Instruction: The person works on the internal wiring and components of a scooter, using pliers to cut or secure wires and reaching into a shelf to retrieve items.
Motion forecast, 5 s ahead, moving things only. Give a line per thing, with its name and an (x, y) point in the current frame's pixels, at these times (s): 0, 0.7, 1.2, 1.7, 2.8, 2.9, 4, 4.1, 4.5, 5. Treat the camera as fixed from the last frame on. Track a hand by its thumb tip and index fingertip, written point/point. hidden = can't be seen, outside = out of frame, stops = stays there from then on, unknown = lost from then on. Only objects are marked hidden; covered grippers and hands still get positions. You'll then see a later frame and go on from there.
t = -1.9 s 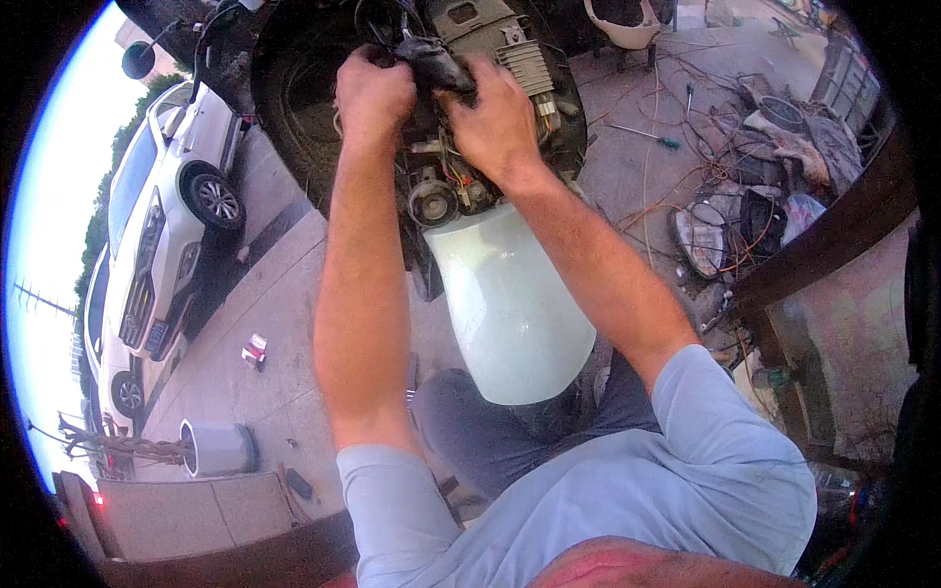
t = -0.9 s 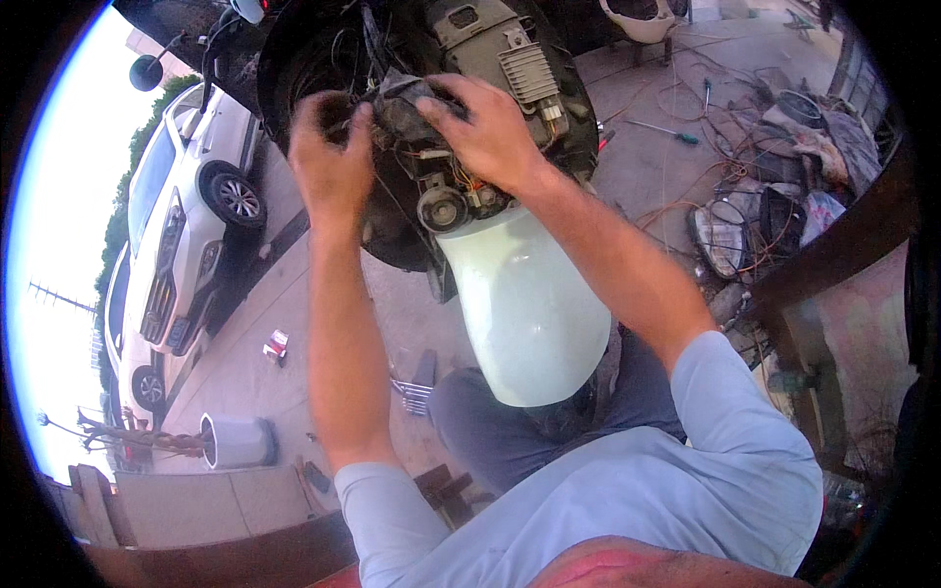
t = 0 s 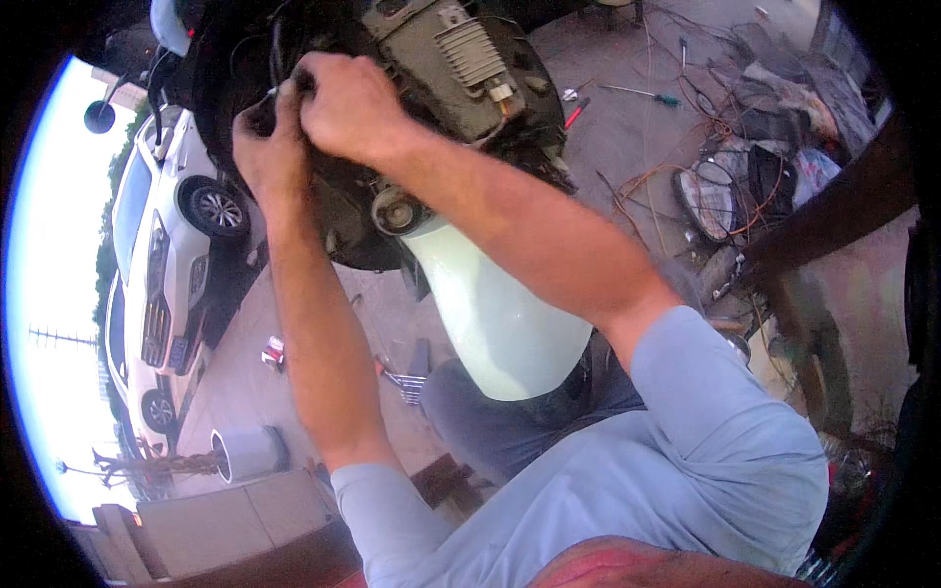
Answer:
pale green scooter front fender: (500, 316) (500, 316) (500, 316) (500, 316) (509, 290) (511, 292) (533, 287) (522, 292) (510, 299) (532, 270)
black wiring harness cover: (357, 100) (432, 102) stops
left hand: (284, 86)/(274, 103) (463, 202)/(475, 179) (452, 232)/(432, 179) (429, 228)/(433, 208) (448, 282)/(427, 263) (453, 281)/(428, 260) (482, 277)/(444, 256) (455, 269)/(417, 255) (430, 261)/(406, 258) (528, 250)/(443, 265)
right hand: (305, 99)/(306, 90) (585, 267)/(571, 249) (566, 298)/(555, 281) (581, 309)/(562, 294) (481, 175)/(466, 152) (480, 174)/(466, 151) (486, 180)/(483, 159) (484, 183)/(480, 161) (474, 191)/(462, 166) (471, 173)/(463, 155)

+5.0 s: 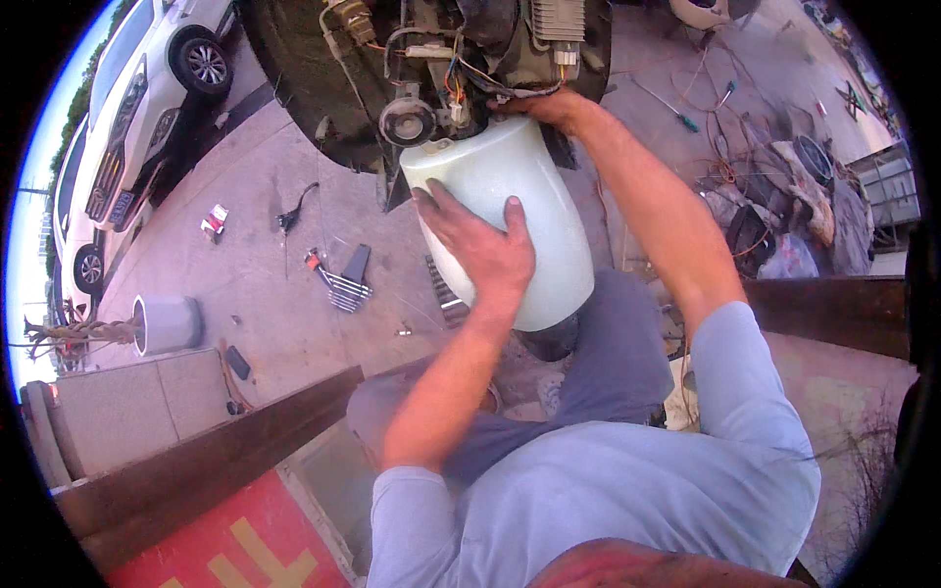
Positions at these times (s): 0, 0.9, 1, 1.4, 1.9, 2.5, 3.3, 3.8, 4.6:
pale green scooter front fender: (507, 220) (507, 223) (505, 219) (475, 230) (475, 230) (475, 230) (475, 230) (475, 230) (491, 223)
left hand: (516, 204)/(430, 186) (500, 209)/(440, 187) (467, 204)/(413, 186) (350, 301)/(343, 298) (443, 342)/(437, 345) (444, 337)/(437, 338) (334, 329)/(325, 324) (507, 222)/(502, 205) (490, 139)/(448, 126)
right hand: (488, 110)/(485, 89) (505, 107)/(509, 88) (506, 100)/(508, 84) (526, 98)/(537, 73) (561, 106)/(562, 108) (518, 109)/(521, 105) (549, 155)/(556, 137) (560, 217)/(555, 206) (490, 106)/(482, 93)

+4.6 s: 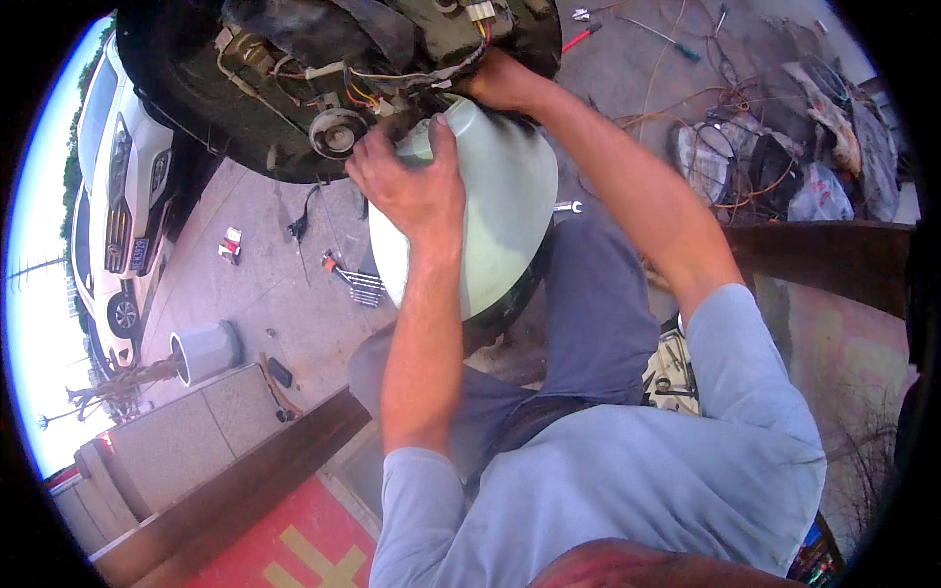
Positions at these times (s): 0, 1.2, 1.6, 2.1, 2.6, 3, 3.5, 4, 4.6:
left hand: (440, 123)/(392, 121) (412, 131)/(389, 117) (411, 134)/(386, 125) (406, 142)/(388, 136) (431, 164)/(392, 144) (458, 153)/(412, 139) (460, 151)/(398, 138) (449, 149)/(393, 141) (451, 136)/(390, 136)
right hand: (447, 80)/(435, 68) (423, 99)/(423, 85) (455, 84)/(444, 72) (463, 64)/(464, 62) (473, 72)/(465, 61) (462, 66)/(455, 66) (442, 81)/(434, 78) (440, 83)/(428, 81) (451, 86)/(429, 85)

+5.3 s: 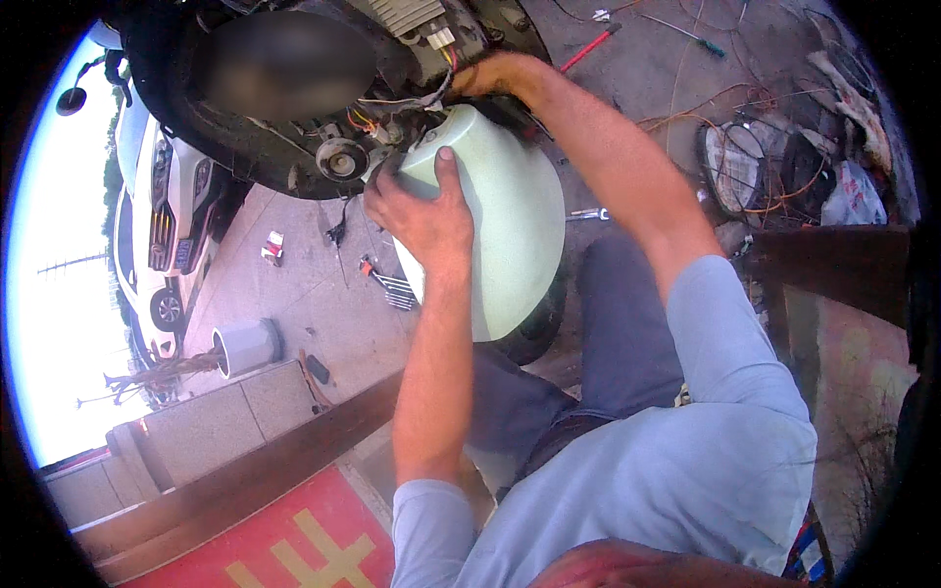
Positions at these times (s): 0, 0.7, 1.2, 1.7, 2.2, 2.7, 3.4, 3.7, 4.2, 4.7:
white zip tie: hidden hidden (462, 117) (434, 126) (438, 123) (430, 130) (427, 128) (440, 131) (431, 137) (443, 117)
left hand: (446, 159)/(391, 160) (431, 142)/(413, 142) (425, 141)/(409, 135) (428, 135)/(399, 126) (433, 133)/(415, 126) (421, 135)/(402, 131) (435, 136)/(418, 128) (429, 138)/(416, 123) (425, 140)/(410, 133) (421, 162)/(407, 126)
right hand: (463, 99)/(437, 97) (461, 102)/(458, 91) (467, 117)/(447, 110) (452, 130)/(443, 112) (456, 123)/(446, 106) (445, 126)/(426, 104) (441, 133)/(430, 113) (443, 145)/(436, 111) (443, 144)/(439, 120) (451, 111)/(455, 96)

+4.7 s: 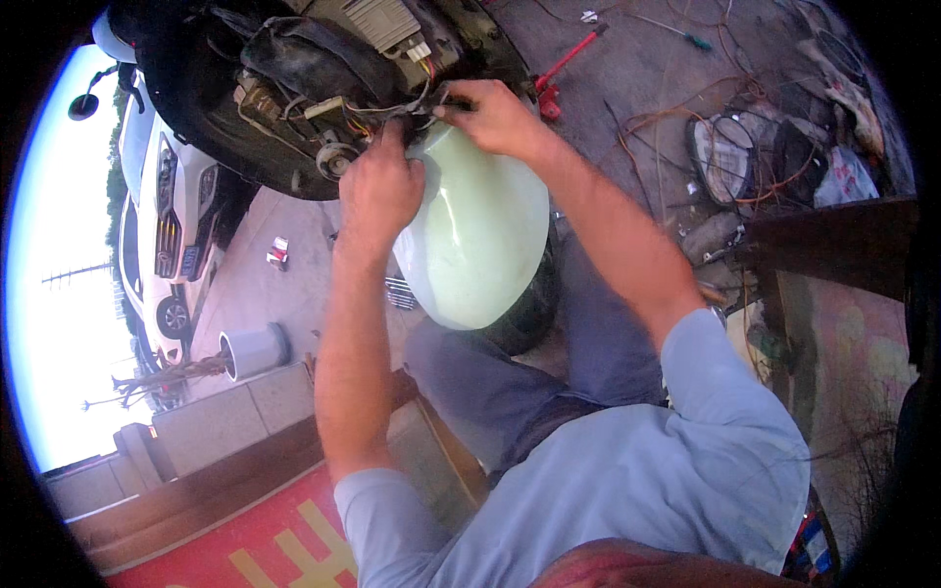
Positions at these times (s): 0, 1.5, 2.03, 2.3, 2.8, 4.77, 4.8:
left hand: (411, 162)/(398, 130) (412, 172)/(401, 126) (420, 172)/(412, 127) (418, 176)/(410, 125) (424, 167)/(413, 124) (419, 179)/(417, 132) (420, 181)/(416, 134)
right hand: (437, 115)/(442, 100) (449, 117)/(446, 106) (442, 122)/(434, 112) (460, 116)/(454, 110) (472, 110)/(443, 114) (478, 58)/(470, 62) (477, 59)/(469, 65)

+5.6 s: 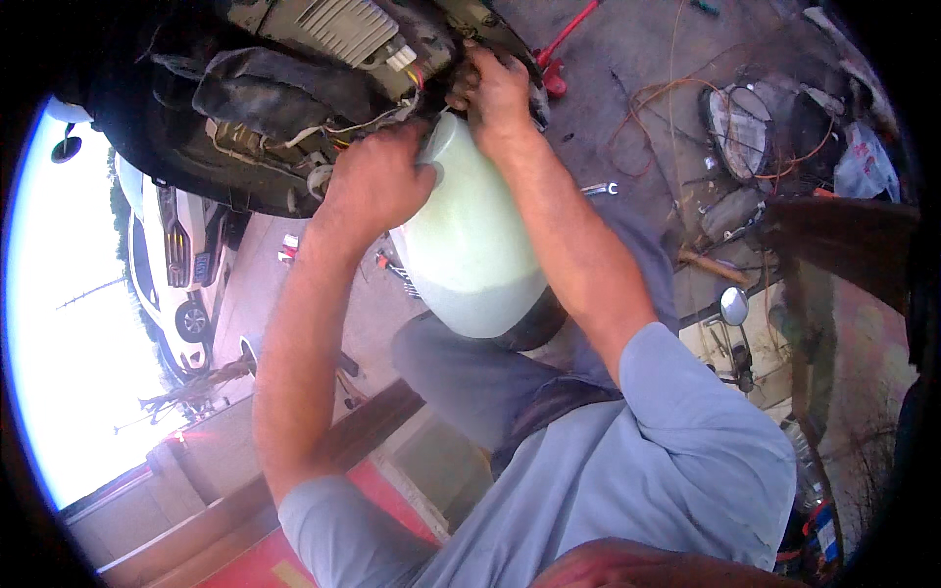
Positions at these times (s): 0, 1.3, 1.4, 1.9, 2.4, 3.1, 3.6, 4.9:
pale green scooter front fender: (468, 232) (465, 225) (468, 224) (495, 195) (502, 190) (474, 209) (496, 193) (460, 243)
black scooter front wheel: (537, 323) (537, 323) (537, 323) (598, 297) (588, 294) (545, 289) (594, 295) (529, 324)
white zip tie: (444, 110) (467, 98) (467, 98) (467, 98) (467, 98) (467, 98) hidden (443, 128)
left hand: (420, 166)/(418, 128) (429, 275)/(424, 262) (440, 277)/(441, 265) (531, 325)/(516, 291) (536, 324)/(528, 297) (512, 311)/(479, 290) (597, 322)/(575, 288) (482, 252)/(430, 231)
right hand: (470, 46)/(475, 58) (520, 276)/(522, 220) (539, 251)/(551, 199) (616, 202)/(613, 197) (613, 233)/(617, 223) (585, 295)/(586, 276) (605, 249)/(616, 235) (467, 131)/(471, 107)

